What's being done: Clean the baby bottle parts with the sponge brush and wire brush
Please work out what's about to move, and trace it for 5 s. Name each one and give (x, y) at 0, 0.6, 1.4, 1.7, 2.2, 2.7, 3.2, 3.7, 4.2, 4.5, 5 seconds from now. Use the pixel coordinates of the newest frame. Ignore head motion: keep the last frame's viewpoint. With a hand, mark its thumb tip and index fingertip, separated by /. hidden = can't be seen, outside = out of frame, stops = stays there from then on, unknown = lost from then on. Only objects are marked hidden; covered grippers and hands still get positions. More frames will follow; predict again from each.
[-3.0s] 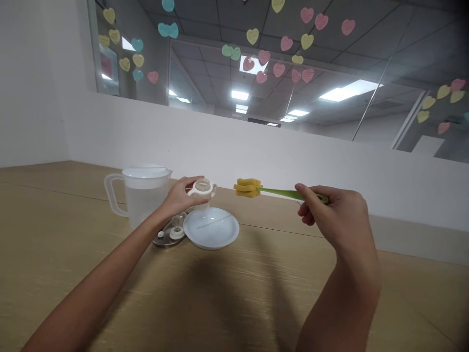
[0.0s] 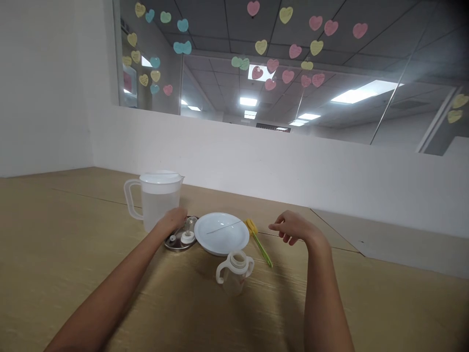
thin wire brush: (225, 227) (225, 227) (228, 228) (229, 230) (242, 207) (245, 200) (239, 202) (230, 204) (229, 206) (229, 202) (230, 201)
clear bottle straw with white weight: (174, 235) (176, 231) (178, 226) (187, 217) (207, 207) (229, 215) (225, 217) (219, 222) (220, 223) stops
left hand: (183, 222)/(185, 222) (189, 224)/(187, 220) (189, 214)/(187, 209) (193, 211)/(191, 203) (213, 208)/(216, 196) (228, 216)/(231, 203) (231, 216)/(231, 203) (230, 218)/(230, 206) (230, 219)/(231, 208) stops
right hand: (269, 230)/(276, 234) (256, 220)/(256, 222) (244, 220)/(243, 219) (247, 218)/(243, 217) (260, 189)/(260, 187) (261, 187)/(264, 179) (255, 191)/(255, 182) (242, 195)/(243, 176) (238, 196)/(237, 179) (234, 198)/(230, 182) (233, 200)/(229, 184)

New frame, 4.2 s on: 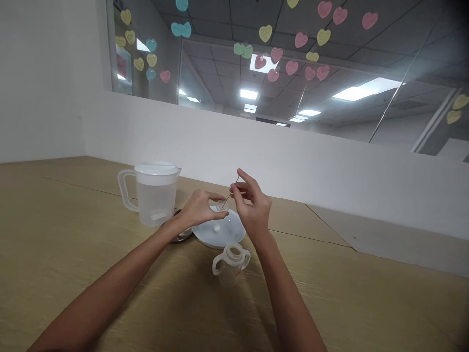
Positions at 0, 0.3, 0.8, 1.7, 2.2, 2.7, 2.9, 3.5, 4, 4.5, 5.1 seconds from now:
thin wire brush: (229, 198) (228, 194) (229, 193) (246, 190) (248, 190) (245, 192) (245, 192) (241, 193) (252, 197) (270, 197) (262, 203)
clear bottle straw with white weight: (219, 215) (219, 214) (220, 215) (229, 204) (227, 197) (229, 201) (230, 201) (230, 203) (231, 212) (235, 214) (222, 196)
left hand: (227, 212)/(229, 201) (226, 213)/(230, 202) (226, 212)/(229, 203) (231, 210)/(231, 202) (227, 199)/(229, 200) (229, 202)/(231, 206) (230, 202)/(231, 206) (231, 204)/(231, 209) (235, 214)/(233, 222) (236, 216)/(236, 222) (224, 198)/(225, 198)
right hand: (237, 189)/(237, 171) (233, 191)/(230, 174) (231, 193)/(228, 176) (256, 182)/(262, 170) (262, 182)/(273, 179) (254, 184)/(266, 180) (252, 184)/(263, 179) (244, 187)/(246, 185) (260, 184)/(264, 180) (292, 184)/(298, 183) (279, 197)/(282, 195)

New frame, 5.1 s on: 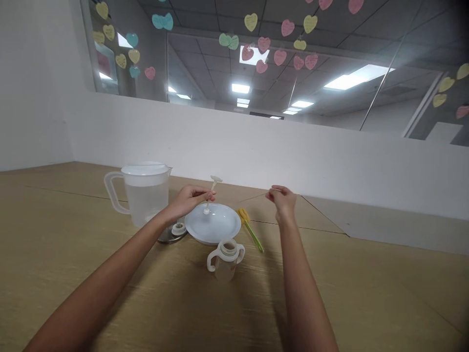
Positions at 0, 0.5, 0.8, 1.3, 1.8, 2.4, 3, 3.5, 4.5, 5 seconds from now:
clear baby bottle with white handles: (226, 260) (226, 260) (226, 260) (226, 260) (226, 260) (226, 260) (226, 260) (226, 260) (221, 261) (214, 258)
thin wire brush: (254, 198) (232, 212) (233, 212) (230, 214) (227, 214) (229, 215) (207, 221) stops
clear bottle straw with white weight: (212, 194) (213, 202) (213, 214) (211, 221) (209, 229) (220, 216) (222, 201) (232, 223) (221, 255) (212, 259)
left hand: (214, 195)/(216, 195) (217, 202)/(217, 207) (212, 215)/(213, 218) (207, 219)/(204, 225) (205, 225)/(205, 228) (220, 216)/(222, 219) (228, 202)/(230, 208) (236, 224)/(240, 228) (185, 217)/(185, 218) (175, 228)/(179, 226)
right hand: (271, 190)/(273, 188) (249, 200)/(247, 203) (248, 201)/(247, 203) (248, 201)/(246, 203) (248, 200)/(246, 203) (245, 202)/(244, 205) (236, 185)/(234, 181) (227, 213)/(226, 207) (214, 249)/(233, 237) (211, 254)/(232, 237)

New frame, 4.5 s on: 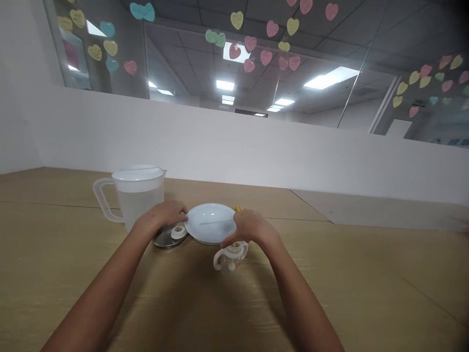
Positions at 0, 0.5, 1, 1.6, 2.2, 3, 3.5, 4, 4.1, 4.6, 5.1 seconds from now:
clear bottle straw with white weight: (233, 254) (224, 258) (233, 266) stops
bottle nipple with white screw ring: (178, 232) (177, 232) (175, 221) (217, 200) (214, 199) (214, 207) (227, 204) (235, 225) (234, 228) (234, 240) (231, 240)
left hand: (187, 220)/(187, 221) (175, 232)/(179, 230) (176, 218)/(178, 217) (212, 192)/(218, 182) (206, 187)/(212, 178) (209, 191)/(218, 181) (225, 196)/(226, 172) (231, 258)/(234, 213) (232, 262)/(237, 216) (229, 269)/(243, 226) (231, 268)/(237, 253)
right hand: (222, 249)/(238, 236) (219, 254)/(236, 236) (226, 222)/(239, 219) (212, 202)/(207, 192) (213, 198)/(206, 184) (210, 204)/(202, 194) (225, 205)/(224, 200) (236, 224)/(235, 222) (236, 227)/(235, 225) (238, 238)/(235, 232) (235, 240)/(229, 233)

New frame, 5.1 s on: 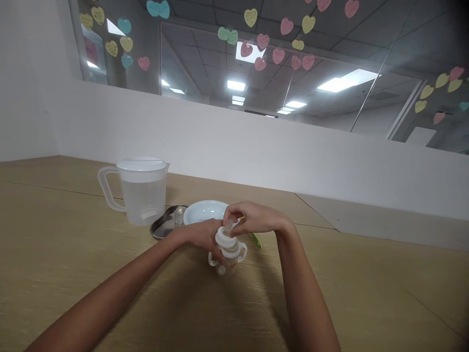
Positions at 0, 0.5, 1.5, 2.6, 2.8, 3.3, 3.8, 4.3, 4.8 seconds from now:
bottle nipple with white screw ring: (226, 236) (230, 236) (232, 242) (231, 242) (230, 242) (231, 247) stops
left hand: (225, 266)/(233, 250) (222, 265)/(237, 232) (224, 265)/(242, 243) (223, 265)/(236, 241) (221, 265)/(236, 243) (223, 266)/(228, 246) (221, 266)/(229, 246) (223, 268)/(228, 247) (186, 208)/(191, 193)
right hand: (231, 236)/(225, 229) (234, 235)/(234, 229) (227, 232)/(236, 242) (233, 238)/(238, 237) (224, 236)/(238, 234) (221, 241)/(227, 237) (227, 252)/(225, 228) (221, 243)/(226, 229) (222, 243)/(228, 229)

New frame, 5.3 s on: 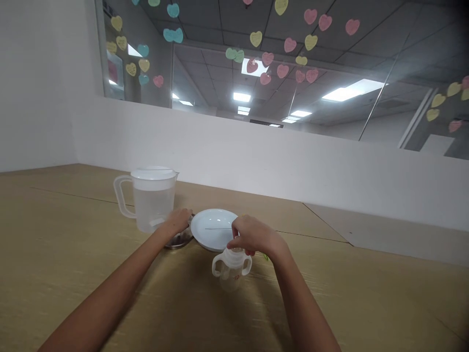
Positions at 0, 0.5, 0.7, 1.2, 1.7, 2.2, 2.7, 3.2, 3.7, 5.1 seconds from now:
clear baby bottle with white handles: (232, 269) (222, 263) stops
bottle nipple with white screw ring: (234, 254) (224, 250) stops
clear dome bottle cap: (188, 224) (193, 209) (217, 217) (228, 230) (227, 236) (227, 237) (229, 237) stops
left hand: (190, 224)/(193, 219) (195, 211)/(196, 201) (216, 220)/(218, 201) (230, 237)/(239, 214) (230, 247)/(236, 227) (231, 250)/(236, 229) (232, 252)/(235, 229) (230, 250)/(235, 230) (230, 250)/(236, 231) (222, 255)/(236, 220)
right hand: (231, 248)/(236, 245) (221, 242)/(227, 238) (222, 234)/(229, 224) (233, 242)/(225, 220) (233, 251)/(227, 228) (233, 253)/(224, 229) stops

